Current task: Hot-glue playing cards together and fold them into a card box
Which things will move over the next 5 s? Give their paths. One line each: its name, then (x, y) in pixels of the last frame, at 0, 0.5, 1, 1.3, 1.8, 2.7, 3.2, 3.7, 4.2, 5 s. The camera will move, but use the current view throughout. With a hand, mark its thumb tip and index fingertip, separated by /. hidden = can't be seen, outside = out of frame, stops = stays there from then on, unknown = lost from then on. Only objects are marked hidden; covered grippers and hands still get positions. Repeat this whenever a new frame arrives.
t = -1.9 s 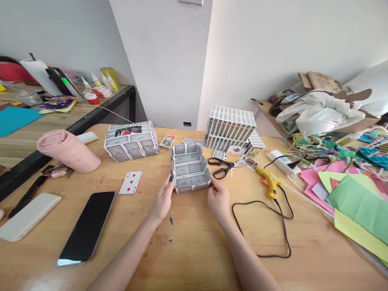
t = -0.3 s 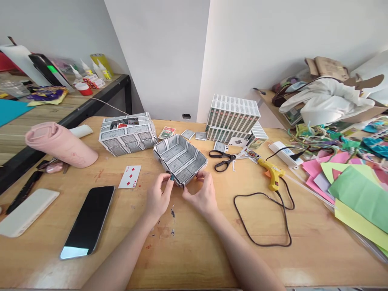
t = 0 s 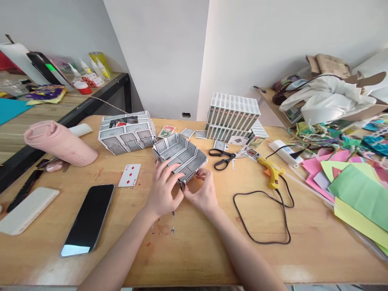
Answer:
open gray playing-card tray box: (180, 158) (183, 151) (181, 147) (182, 147) (182, 149) (183, 149) (181, 149) (181, 149) (183, 163) (186, 151)
left hand: (179, 187)/(183, 178) (189, 169)/(192, 174) (182, 161)/(181, 170) (183, 160)/(180, 169) (186, 164)/(182, 174) (185, 164)/(183, 173) (185, 163)/(186, 170) (185, 162)/(184, 169) (178, 161)/(181, 164) (188, 161)/(187, 152)
right hand: (187, 186)/(198, 175) (197, 172)/(207, 162) (190, 166)/(200, 154) (189, 165)/(200, 154) (190, 169)/(200, 160) (193, 170)/(200, 157) (192, 168)/(200, 156) (192, 169)/(200, 157) (187, 175)/(182, 153) (185, 161)/(192, 144)

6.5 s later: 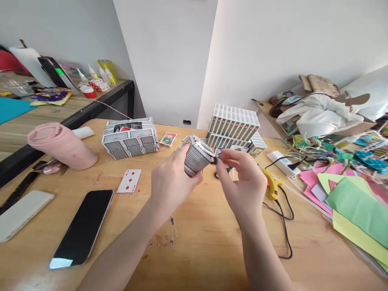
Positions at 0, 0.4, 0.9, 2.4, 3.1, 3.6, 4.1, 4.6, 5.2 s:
open gray playing-card tray box: (196, 156) (198, 154) (194, 151) (190, 151) (186, 150) (186, 151) (186, 151) (186, 152) (188, 153)
left hand: (196, 169)/(191, 147) (199, 168)/(199, 149) (197, 165)/(195, 147) (194, 166)/(197, 147) (193, 163)/(196, 150) (190, 163)/(198, 150) (191, 164)/(199, 152) (192, 164)/(200, 150) (194, 164)/(200, 153)
right hand: (217, 162)/(218, 153) (206, 170)/(207, 159) (204, 167)/(207, 157) (202, 169)/(204, 161) (198, 165)/(202, 157) (196, 163)/(202, 157) (196, 165)/(202, 158) (197, 164)/(201, 157) (201, 163)/(207, 154)

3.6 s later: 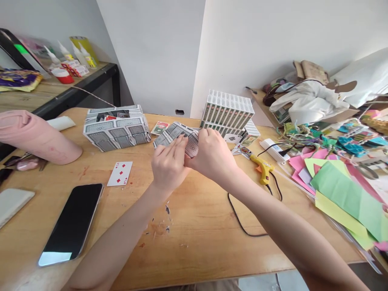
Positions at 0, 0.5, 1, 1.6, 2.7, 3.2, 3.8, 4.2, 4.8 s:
left hand: (183, 152)/(191, 139) (184, 153)/(192, 141) (185, 153)/(193, 138) (187, 153)/(193, 141) (195, 156)/(195, 145) (189, 152)/(192, 143) (190, 153)/(192, 143) (190, 151)/(185, 138) (191, 152)/(187, 140)
right hand: (190, 153)/(195, 146) (190, 154)/(196, 147) (190, 154)/(195, 145) (194, 153)/(201, 143) (196, 148)/(203, 144) (198, 154)/(204, 148) (197, 152)/(202, 149) (196, 153)/(202, 147) (198, 153)/(202, 154)

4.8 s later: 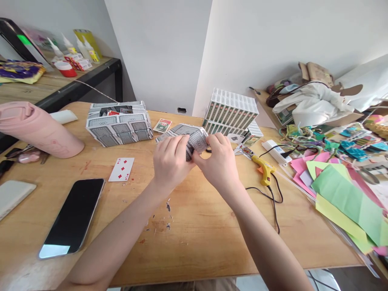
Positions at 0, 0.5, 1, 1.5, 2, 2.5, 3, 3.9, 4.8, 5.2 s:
open gray playing-card tray box: (185, 140) (185, 141) (185, 141) (187, 142) (184, 144) (184, 146) (186, 142) (189, 141) (189, 139) (212, 166)
left hand: (195, 150)/(191, 138) (198, 153)/(195, 141) (197, 155)/(196, 142) (196, 156)/(199, 144) (199, 156)/(200, 146) (200, 158)/(202, 150) (195, 153)/(195, 142) (195, 150)/(190, 137) (193, 146)/(183, 132) (210, 166)/(199, 138)
right hand: (201, 151)/(206, 152) (202, 152)/(210, 150) (203, 152)/(211, 151) (203, 150)/(211, 151) (207, 151)/(214, 154) (204, 149)/(211, 150) (202, 151)/(210, 150) (200, 151)/(209, 150) (210, 144)/(216, 131) (206, 144)/(206, 133)

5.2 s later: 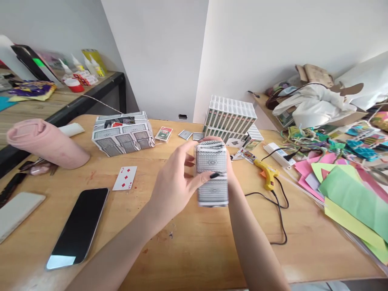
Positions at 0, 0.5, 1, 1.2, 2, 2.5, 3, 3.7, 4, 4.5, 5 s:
open gray playing-card tray box: (212, 173) (205, 176) (205, 174) (204, 174) (202, 176) (201, 176) (208, 176) (206, 180) (202, 179) stops
left hand: (209, 174)/(197, 147) (192, 171)/(194, 155) (193, 170)/(195, 154) (193, 169)/(195, 153) (191, 171)/(191, 154) (192, 170)/(189, 155) (199, 170)/(196, 153) (187, 160)/(189, 158) (196, 170)/(193, 154) (191, 171)/(185, 164) (184, 165)/(182, 172)
right hand: (205, 151)/(205, 141) (198, 150)/(203, 153) (199, 149)/(203, 153) (200, 149)/(205, 154) (197, 150)/(201, 154) (197, 150)/(201, 155) (200, 151)/(203, 156) (196, 153)/(195, 154) (197, 153)/(196, 153) (196, 153)/(194, 153) (194, 156)/(189, 153)

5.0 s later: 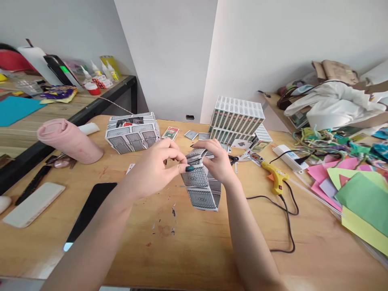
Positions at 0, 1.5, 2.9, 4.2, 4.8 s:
open gray playing-card tray box: (202, 179) (206, 174) (208, 175) (206, 176) (210, 172)
left hand: (186, 163)/(184, 169) (193, 171)/(195, 157) (199, 168)/(200, 161) (191, 165)/(191, 172) (200, 164)/(205, 150)
right hand: (197, 155)/(192, 151) (206, 148)/(203, 149) (205, 148)/(202, 147) (200, 150)/(199, 151) (209, 146)/(206, 148)

